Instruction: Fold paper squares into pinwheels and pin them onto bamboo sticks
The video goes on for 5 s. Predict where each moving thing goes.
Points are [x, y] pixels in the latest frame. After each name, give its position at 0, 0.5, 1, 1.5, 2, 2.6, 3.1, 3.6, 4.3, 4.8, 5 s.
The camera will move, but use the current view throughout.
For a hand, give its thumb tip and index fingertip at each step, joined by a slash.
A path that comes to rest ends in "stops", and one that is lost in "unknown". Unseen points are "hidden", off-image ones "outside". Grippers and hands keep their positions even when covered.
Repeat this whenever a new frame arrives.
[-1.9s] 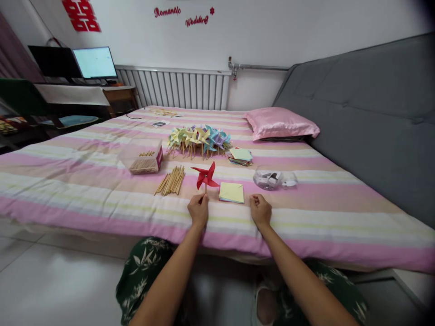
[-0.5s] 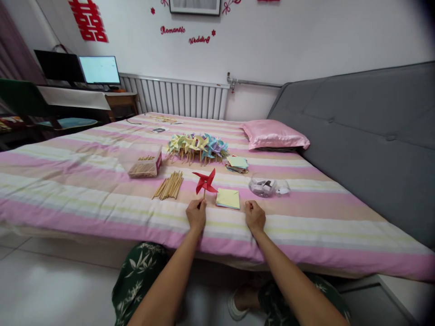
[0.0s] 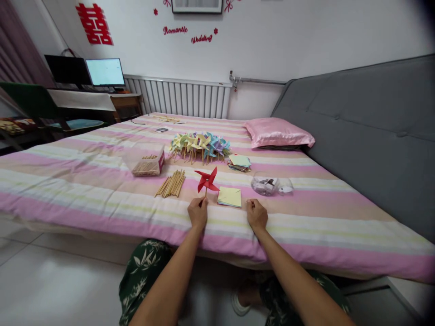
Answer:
red paper pinwheel on a stick: [207, 180] [208, 179] [208, 181] [206, 180] [187, 160] [171, 152] [172, 146] [176, 146] [180, 147] stops
left hand: [206, 199]/[207, 199] [206, 199]/[207, 198] [205, 200]/[207, 199] [204, 199]/[206, 199] [190, 178]/[191, 177] [174, 168]/[174, 166] [175, 159]/[175, 160] unknown

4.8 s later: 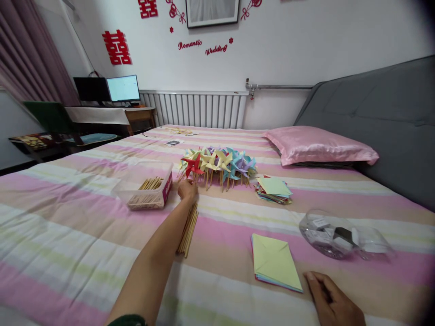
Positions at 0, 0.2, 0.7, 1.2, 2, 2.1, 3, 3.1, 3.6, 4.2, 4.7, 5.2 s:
left hand: [195, 181]/[191, 183] [194, 183]/[190, 184] [186, 183]/[188, 187] [189, 215]/[190, 222] [171, 238]/[169, 236] [173, 237]/[171, 236] [232, 267]/[231, 256] [262, 285]/[264, 272] [290, 310]/[292, 295] [288, 312]/[292, 297] [287, 311]/[291, 296] [288, 308]/[291, 287]
right hand: [308, 278]/[307, 278] [307, 277]/[306, 277] [316, 270]/[308, 275] [319, 279]/[312, 279] [319, 283]/[316, 283] [318, 283]/[316, 283] [316, 283]/[316, 270] [312, 288]/[313, 268] [311, 288]/[305, 272] [313, 287]/[305, 275] [314, 287]/[304, 276] [307, 290]/[305, 275]

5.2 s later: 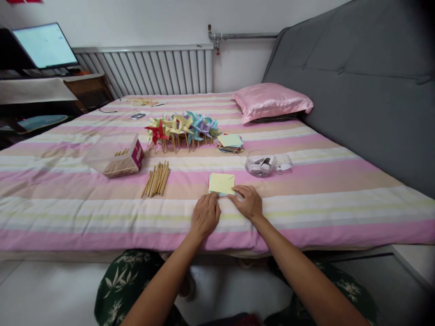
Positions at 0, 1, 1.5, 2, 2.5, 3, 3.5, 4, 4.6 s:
yellow paper square: [222, 184] [222, 181] [232, 165] [207, 134] [209, 153] [207, 150] [217, 158] [218, 156] [216, 161]
left hand: [218, 204]/[221, 195] [218, 205]/[221, 196] [217, 205]/[221, 196] [185, 134]/[201, 142] [195, 141]/[207, 143] [208, 145]/[206, 142] [217, 152]/[219, 151] [211, 146]/[216, 149] [213, 153]/[211, 151]
right hand: [230, 194]/[232, 189] [228, 187]/[228, 187] [238, 168]/[239, 171] [218, 139]/[219, 143] [219, 149]/[218, 150] [220, 150]/[219, 149] [221, 144]/[221, 142] [223, 145]/[225, 147] [225, 157]/[222, 155]

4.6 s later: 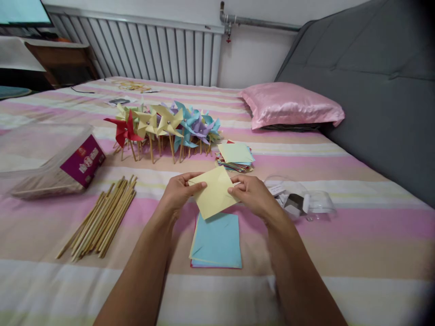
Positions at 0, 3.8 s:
right hand: [230, 190]/[225, 184] [258, 169]/[260, 153]

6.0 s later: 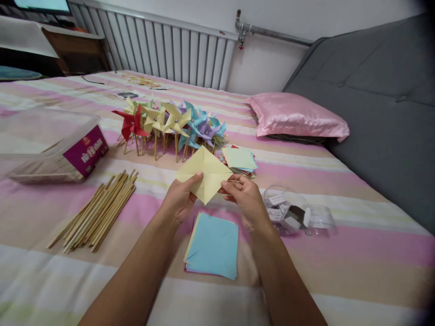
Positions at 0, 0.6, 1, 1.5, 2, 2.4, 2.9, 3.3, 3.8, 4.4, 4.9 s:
yellow paper square: [205, 175] [205, 174] [209, 178] [209, 176] [216, 178] [218, 187] [216, 192] [217, 191] [216, 186] [210, 182] [204, 179]
left hand: [206, 174]/[203, 165] [203, 174]/[205, 166] [206, 176]/[209, 168] [205, 173]/[210, 172] [211, 178]/[217, 178] [216, 187]/[220, 185] [219, 189]/[220, 188] [219, 189]/[218, 184] [219, 187]/[217, 178] [211, 181]/[210, 174] [204, 179]/[203, 172]
right hand: [223, 181]/[228, 179] [220, 192]/[209, 185] [222, 195]/[213, 189] [219, 186]/[221, 190] [226, 184]/[231, 189] [229, 188]/[235, 189] [227, 195]/[233, 194] [224, 191]/[229, 190] [225, 183]/[238, 159] [232, 178]/[243, 157] [217, 199]/[208, 192]

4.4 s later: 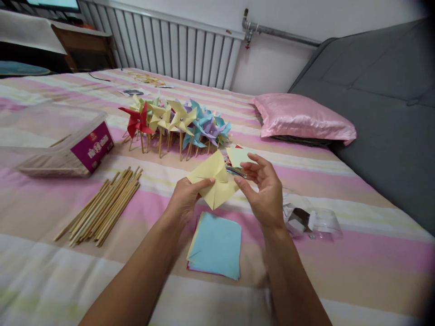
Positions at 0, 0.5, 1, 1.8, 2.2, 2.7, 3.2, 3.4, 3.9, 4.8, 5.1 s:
yellow paper square: [215, 180] [209, 178] [211, 177] [213, 173] [216, 173] [213, 175] [219, 178] [222, 181] [226, 198] [226, 198] [211, 181]
left hand: [217, 179]/[215, 173] [208, 177]/[208, 170] [214, 177]/[212, 171] [218, 177]/[215, 170] [220, 178]/[217, 173] [217, 176]/[213, 171] [223, 182]/[218, 172] [221, 177]/[223, 175] [229, 193]/[229, 194] [229, 198]/[228, 194] [213, 179]/[211, 175]
right hand: [238, 177]/[249, 157] [221, 198]/[213, 190] [219, 191]/[220, 190] [224, 180]/[225, 185] [224, 181]/[225, 186] [222, 183]/[230, 179] [225, 180]/[234, 169] [231, 180]/[232, 169] [231, 194]/[228, 177] [228, 196]/[228, 177] [238, 180]/[248, 160]

